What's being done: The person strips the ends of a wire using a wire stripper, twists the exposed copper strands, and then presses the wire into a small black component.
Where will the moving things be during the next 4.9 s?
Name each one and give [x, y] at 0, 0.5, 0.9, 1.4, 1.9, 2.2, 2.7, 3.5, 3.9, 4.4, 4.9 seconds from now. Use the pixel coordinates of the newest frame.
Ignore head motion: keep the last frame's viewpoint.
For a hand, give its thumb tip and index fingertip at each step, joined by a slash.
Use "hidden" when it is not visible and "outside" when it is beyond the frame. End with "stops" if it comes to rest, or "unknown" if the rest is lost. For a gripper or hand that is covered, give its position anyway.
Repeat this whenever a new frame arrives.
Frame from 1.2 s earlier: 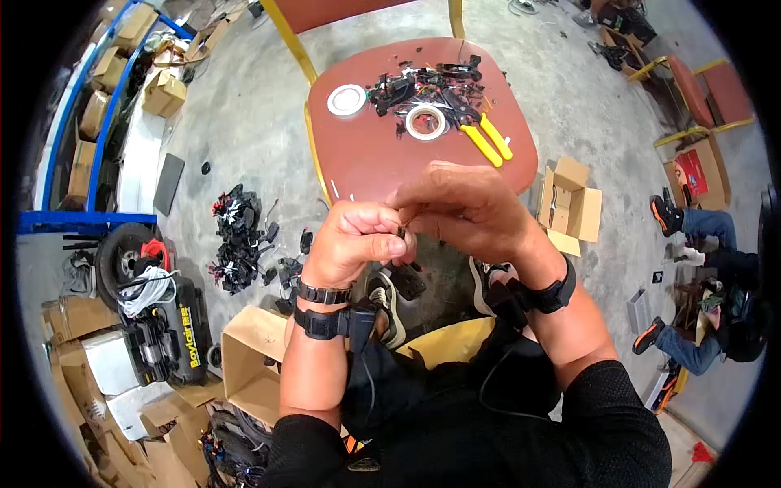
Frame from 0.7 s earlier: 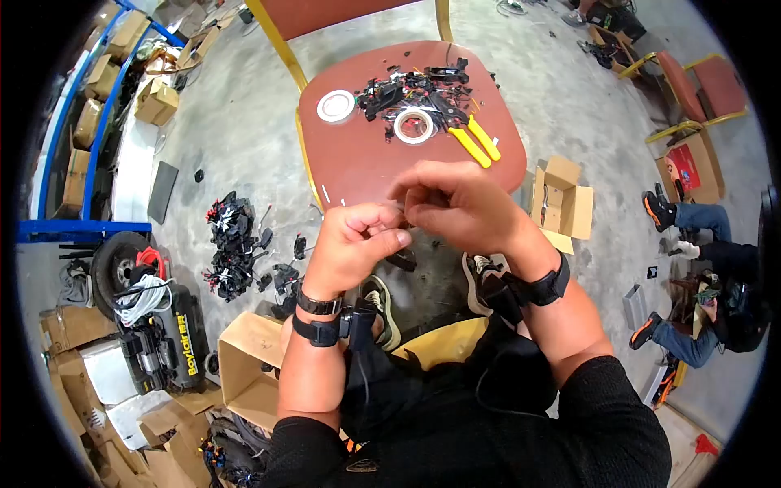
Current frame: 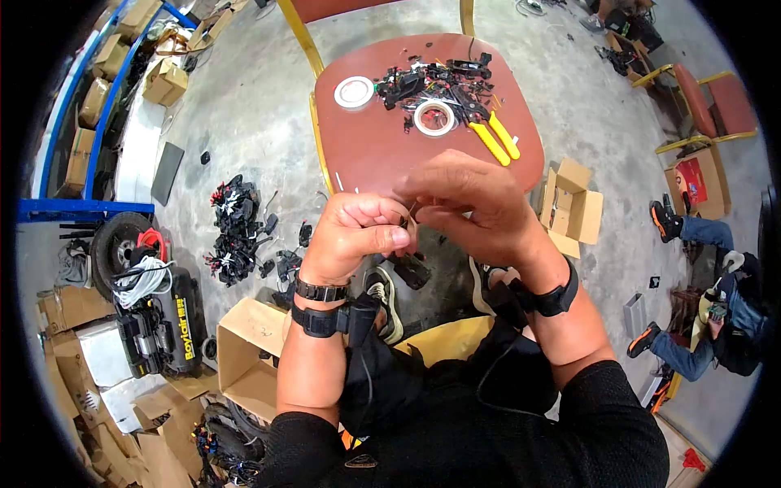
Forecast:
small black component with thin wires: [410, 267] [416, 270] [408, 235] [413, 265] [419, 223] [411, 244] [415, 265] [397, 246] [397, 263] [413, 188] [359, 158]
left hand: [402, 234]/[406, 227] [412, 240]/[418, 231] [406, 212]/[409, 210] [401, 231]/[405, 225] [415, 218]/[413, 218] [410, 213]/[412, 214] [406, 224]/[406, 225] [393, 211]/[398, 204] [399, 218]/[405, 216] [409, 193]/[406, 189] [326, 124]/[328, 125]
right hand: [427, 210]/[400, 183] [430, 222]/[411, 186] [430, 199]/[412, 144] [422, 207]/[405, 177] [438, 198]/[420, 173] [435, 184]/[420, 149] [426, 204]/[408, 176] [422, 181]/[403, 141] [414, 199]/[394, 170] [418, 177]/[407, 148] [387, 180]/[382, 178]

